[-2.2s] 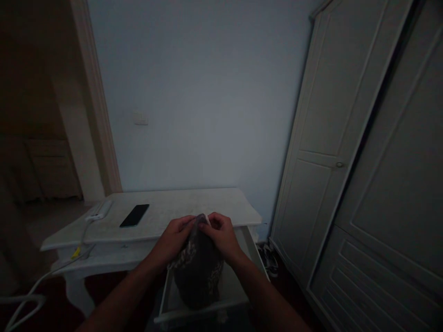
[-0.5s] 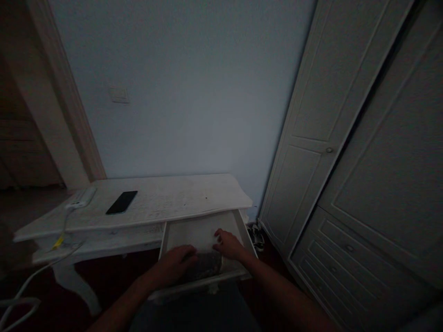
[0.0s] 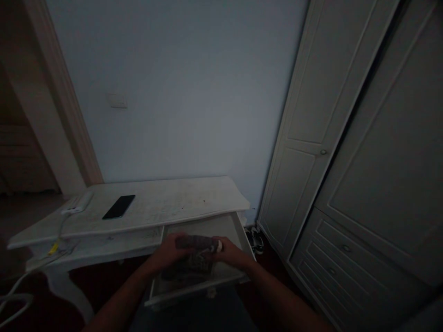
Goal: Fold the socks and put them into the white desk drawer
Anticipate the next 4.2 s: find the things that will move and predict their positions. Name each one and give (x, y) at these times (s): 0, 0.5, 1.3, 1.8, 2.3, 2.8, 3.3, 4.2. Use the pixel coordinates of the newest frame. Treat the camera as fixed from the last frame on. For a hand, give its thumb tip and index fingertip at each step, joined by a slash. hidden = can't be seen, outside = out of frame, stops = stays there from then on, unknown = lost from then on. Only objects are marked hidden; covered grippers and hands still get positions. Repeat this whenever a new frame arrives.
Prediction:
gray and cream patterned cloth: (192, 256) (163, 262) (162, 251) (163, 249) (161, 257) (134, 271) (158, 277) (231, 272)
left hand: (193, 248)/(191, 243) (165, 242)/(164, 237) (150, 269)/(165, 249) (169, 238)/(163, 239) (164, 245)/(164, 245) (137, 251)/(138, 258) (151, 309)/(177, 279) (245, 274)/(250, 263)
right hand: (205, 263)/(204, 250) (201, 238)/(201, 233) (204, 275)/(202, 260) (199, 293)/(205, 283) (198, 294)/(205, 283) (199, 293)/(205, 283) (200, 296)/(206, 284) (260, 273)/(259, 275)

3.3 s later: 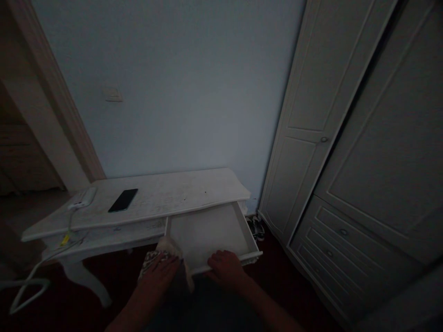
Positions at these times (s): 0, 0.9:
gray and cream patterned cloth: (165, 264) (234, 258)
left hand: (160, 292)/(183, 265) (247, 259)/(252, 249)
right hand: (205, 279)/(210, 269) (262, 258)/(261, 260)

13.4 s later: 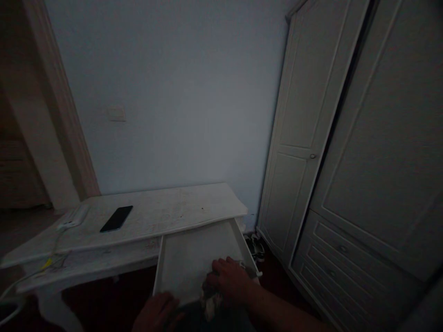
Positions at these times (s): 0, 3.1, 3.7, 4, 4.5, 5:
gray and cream patterned cloth: (217, 294) (253, 283) (218, 296) (211, 298) (198, 302) (241, 263)
white desk drawer: (204, 263) (204, 262) (203, 260) (201, 261) (203, 260) (201, 250)
left hand: (177, 311)/(178, 305) (172, 311)/(181, 299) (172, 310)/(180, 300) (174, 309)/(180, 301) (164, 312)/(174, 304) (179, 283)/(180, 280)
right hand: (213, 306)/(208, 282) (263, 284)/(246, 268) (218, 301)/(211, 281) unknown

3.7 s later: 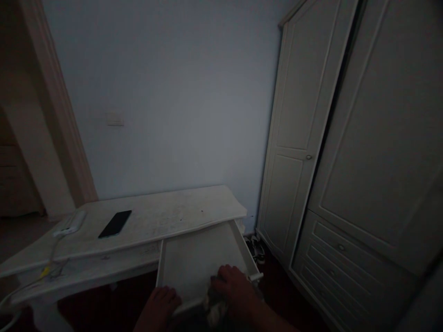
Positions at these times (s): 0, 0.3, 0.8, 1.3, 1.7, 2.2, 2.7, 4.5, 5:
gray and cream patterned cloth: (219, 300) (212, 302) (200, 306) (242, 265) (201, 281) (216, 285) (231, 289) (201, 291) (225, 269)
white desk drawer: (204, 264) (202, 264) (204, 264) (202, 253) (204, 250) stops
left hand: (173, 316)/(181, 306) (176, 315)/(181, 306) (165, 319)/(175, 310) (180, 288)/(181, 285) (178, 283)/(182, 277) (184, 271)/(181, 280) (182, 272)/(180, 281) (193, 269)/(192, 272) (191, 253)/(188, 271)

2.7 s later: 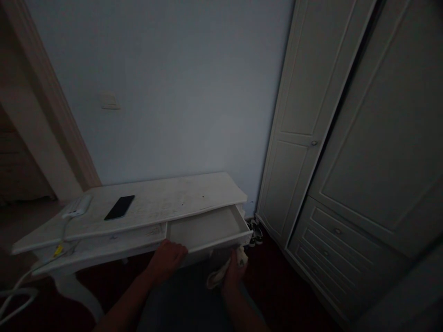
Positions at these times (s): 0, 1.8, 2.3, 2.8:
gray and cream patterned cloth: (230, 266) (202, 267) (225, 249) (245, 233)
left hand: (185, 251)/(183, 259) (195, 248)/(194, 251) (192, 234)/(190, 250) (196, 240)/(189, 254)
right hand: (235, 249)/(239, 251) (188, 272)/(186, 263) unknown

